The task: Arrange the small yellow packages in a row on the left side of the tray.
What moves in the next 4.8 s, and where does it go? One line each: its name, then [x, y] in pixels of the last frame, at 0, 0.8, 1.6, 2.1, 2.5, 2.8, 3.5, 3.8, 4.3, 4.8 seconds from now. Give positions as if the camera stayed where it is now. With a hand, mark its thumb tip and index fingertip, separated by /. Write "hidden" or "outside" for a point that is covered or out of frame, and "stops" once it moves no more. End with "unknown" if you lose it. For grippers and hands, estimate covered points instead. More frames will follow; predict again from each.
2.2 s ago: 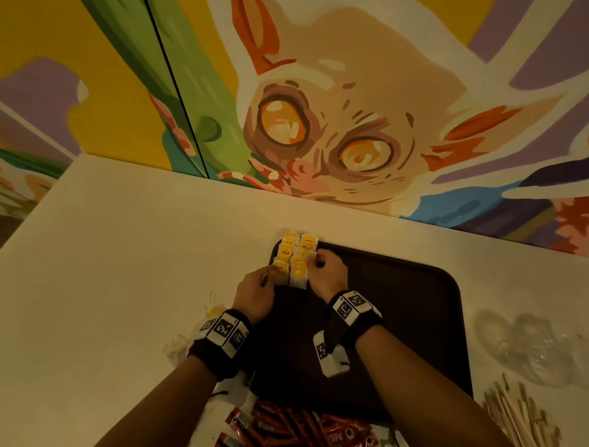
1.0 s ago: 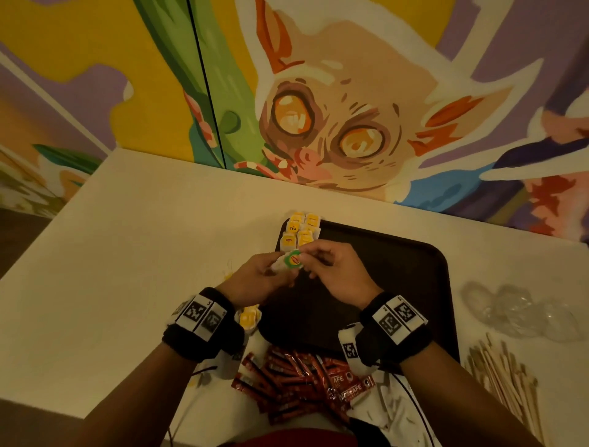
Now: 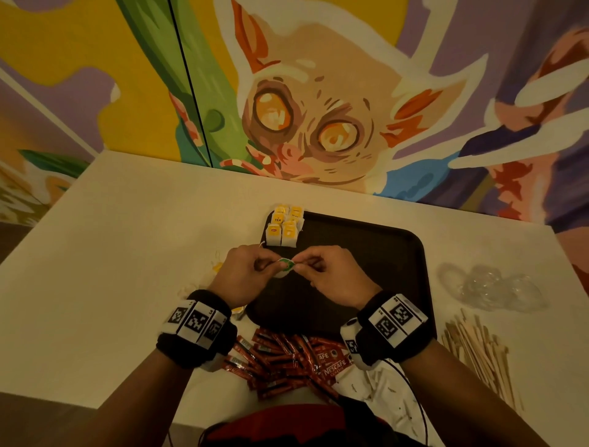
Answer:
tea bag with green tag: [285, 266] [304, 276] [288, 253] [285, 258] [282, 248] [274, 243] [274, 235] stops
tea bag with yellow tag: hidden hidden hidden hidden hidden hidden hidden [257, 258] [279, 258] [287, 263]
left hand: [286, 262]/[289, 261] [298, 268]/[305, 259] [280, 243]/[282, 244] [274, 242]/[276, 243] [247, 246]/[251, 244] [249, 240]/[254, 242] [253, 227]/[267, 236] [259, 223]/[280, 237] [278, 240]/[288, 255] [286, 257]/[290, 254]
right hand: [295, 266]/[289, 261] [299, 250]/[293, 249] [291, 251]/[283, 257] [285, 258]/[282, 257] [282, 249]/[285, 244] [272, 244]/[277, 244] [276, 233]/[278, 230] [263, 258]/[259, 251] [288, 256]/[287, 256] [303, 254]/[298, 255]

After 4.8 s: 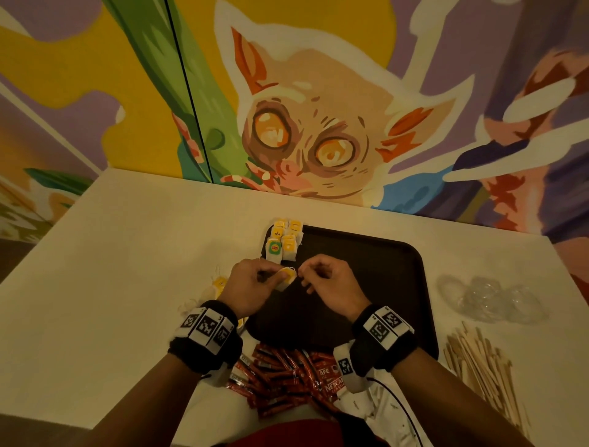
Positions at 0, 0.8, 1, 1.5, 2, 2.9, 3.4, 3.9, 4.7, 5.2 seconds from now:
tea bag with yellow tag: [286, 277] [289, 280] [291, 282] [293, 278] [284, 269] [290, 259] stops
left hand: [285, 271]/[289, 268] [289, 277]/[288, 276] [291, 274]/[294, 271] [290, 270]/[293, 265] [281, 258]/[282, 257] [242, 251]/[257, 259] [249, 240]/[265, 251] [263, 236]/[284, 246] [274, 283]/[279, 278] [276, 288]/[281, 283]
right hand: [302, 268]/[297, 269] [297, 268]/[298, 258] [295, 267]/[298, 256] [295, 269]/[293, 258] [288, 270]/[281, 266] [291, 257]/[293, 257] [288, 250]/[292, 243] [265, 279]/[260, 268] [283, 286]/[280, 280] [290, 290]/[289, 290]

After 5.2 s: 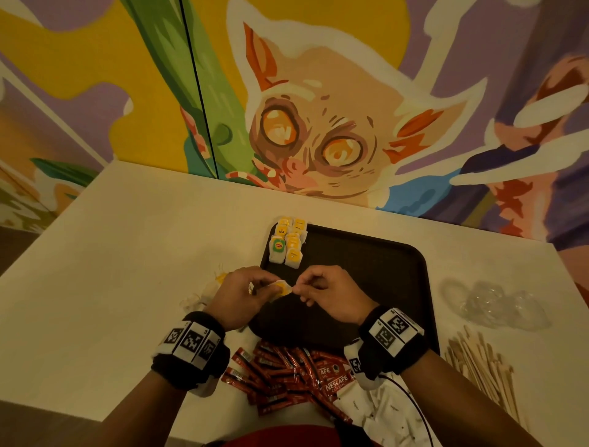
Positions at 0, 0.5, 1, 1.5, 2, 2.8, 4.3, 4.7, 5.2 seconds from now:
tea bag with yellow tag: [281, 288] [281, 292] [298, 299] [288, 282] [282, 272] [275, 263] [273, 256] stops
small bunch of tea bags: hidden hidden hidden hidden hidden hidden [228, 284] [214, 285] [217, 293]
left hand: [280, 286]/[285, 281] [287, 284]/[289, 281] [298, 295]/[299, 293] [283, 275]/[285, 263] [277, 265]/[279, 259] [241, 298]/[246, 297] [238, 312]/[241, 288] [217, 281]/[217, 279] [218, 268]/[232, 272]
right hand: [294, 288]/[293, 288] [296, 284]/[293, 285] [294, 273]/[291, 275] [293, 278]/[281, 277] [283, 274]/[282, 274] [279, 267]/[277, 266] [284, 280]/[289, 272] [254, 293]/[256, 287] [219, 276]/[221, 272]

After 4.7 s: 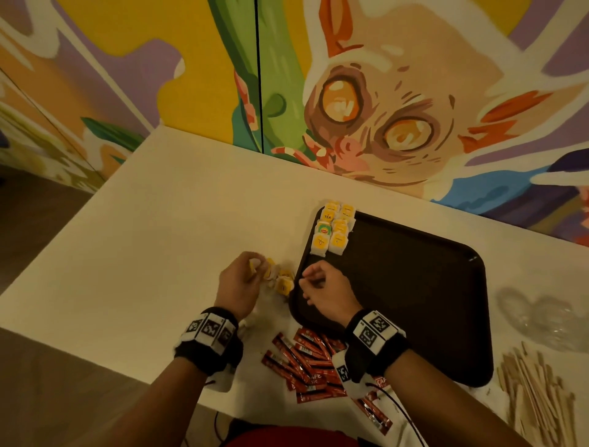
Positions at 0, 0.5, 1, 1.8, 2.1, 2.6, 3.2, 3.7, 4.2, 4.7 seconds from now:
tea bag with yellow tag: hidden [270, 271] [302, 271] [315, 278] [316, 284] [315, 270] [334, 279] [327, 267] [340, 256] [337, 248]
small bunch of tea bags: [261, 268] [267, 279] [284, 286] [287, 273] [291, 270] [287, 267] [298, 271] [294, 266] [285, 276] [282, 273]
left hand: [265, 265]/[264, 262] [270, 253]/[283, 259] [290, 269]/[296, 265] [310, 268]/[318, 267] [317, 270]/[322, 266] [309, 262]/[314, 259] [326, 270]/[333, 268] [317, 258]/[318, 254] [301, 269]/[305, 269] [298, 268]/[301, 269]
right hand: [300, 280]/[303, 275] [271, 262]/[273, 258] [312, 263]/[314, 263] [315, 282]/[319, 274] [324, 272]/[320, 257] [331, 270]/[327, 265] [337, 265]/[330, 259] [329, 269]/[322, 272] [341, 255]/[341, 255] [337, 252]/[342, 252]

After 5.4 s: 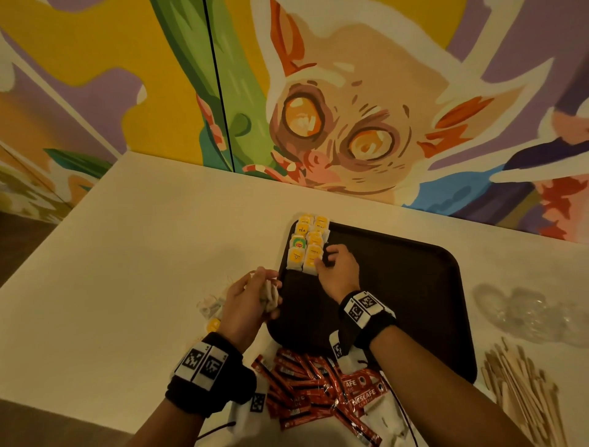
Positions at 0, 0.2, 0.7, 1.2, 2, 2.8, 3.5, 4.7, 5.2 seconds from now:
tea bag with yellow tag: hidden hidden [278, 300] [295, 297] [297, 300] [304, 292] [295, 290] [298, 287] [295, 267]
small bunch of tea bags: [269, 294] [272, 294] [273, 305] [263, 297] [282, 297] [271, 295] [271, 294] [269, 293] [257, 303]
left hand: [262, 268]/[279, 277] [264, 264]/[283, 273] [270, 272]/[288, 279] [270, 287]/[276, 280] [309, 308]/[306, 276] [298, 282]/[304, 275] [296, 286]/[298, 279] [297, 283]/[297, 274] [274, 289]/[276, 287]
right hand: [316, 258]/[326, 248] [297, 263]/[297, 258] [284, 296]/[286, 289] [302, 291]/[304, 274] [305, 290]/[302, 286] [318, 281]/[318, 280] [313, 303]/[308, 291] [303, 286]/[296, 286] [299, 267]/[301, 265]

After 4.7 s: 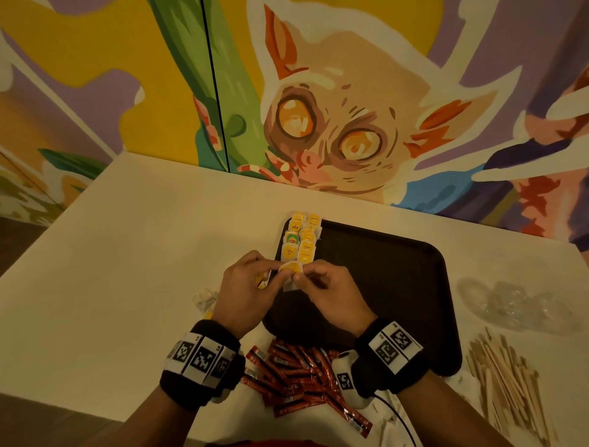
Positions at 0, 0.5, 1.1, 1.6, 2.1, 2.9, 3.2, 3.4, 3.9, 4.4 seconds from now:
tea bag with yellow tag: [291, 274] [289, 261] stops
tea bag with yellow tag: hidden [255, 290] [252, 290] [256, 285] [260, 283] [285, 278] [291, 276] [289, 276] [291, 281] [292, 281]
small bunch of tea bags: [264, 280] [252, 292] [250, 292] [254, 288] [257, 283] [258, 289] [255, 284] stops
left hand: [290, 270]/[290, 262] [268, 279]/[271, 278] [267, 279]/[270, 280] [265, 283]/[266, 265] [284, 287]/[273, 253] [288, 281]/[289, 275] [286, 273]/[289, 262] [280, 272]/[285, 262] [288, 279]/[288, 255] [288, 277]/[292, 269]
right hand: [296, 275]/[290, 275] [292, 262]/[294, 260] [286, 266]/[293, 262] [289, 266]/[294, 266] [276, 256]/[275, 254] [295, 275]/[296, 269] [301, 271]/[298, 263] [299, 271]/[295, 264] [301, 282]/[296, 270] [300, 284]/[300, 276]

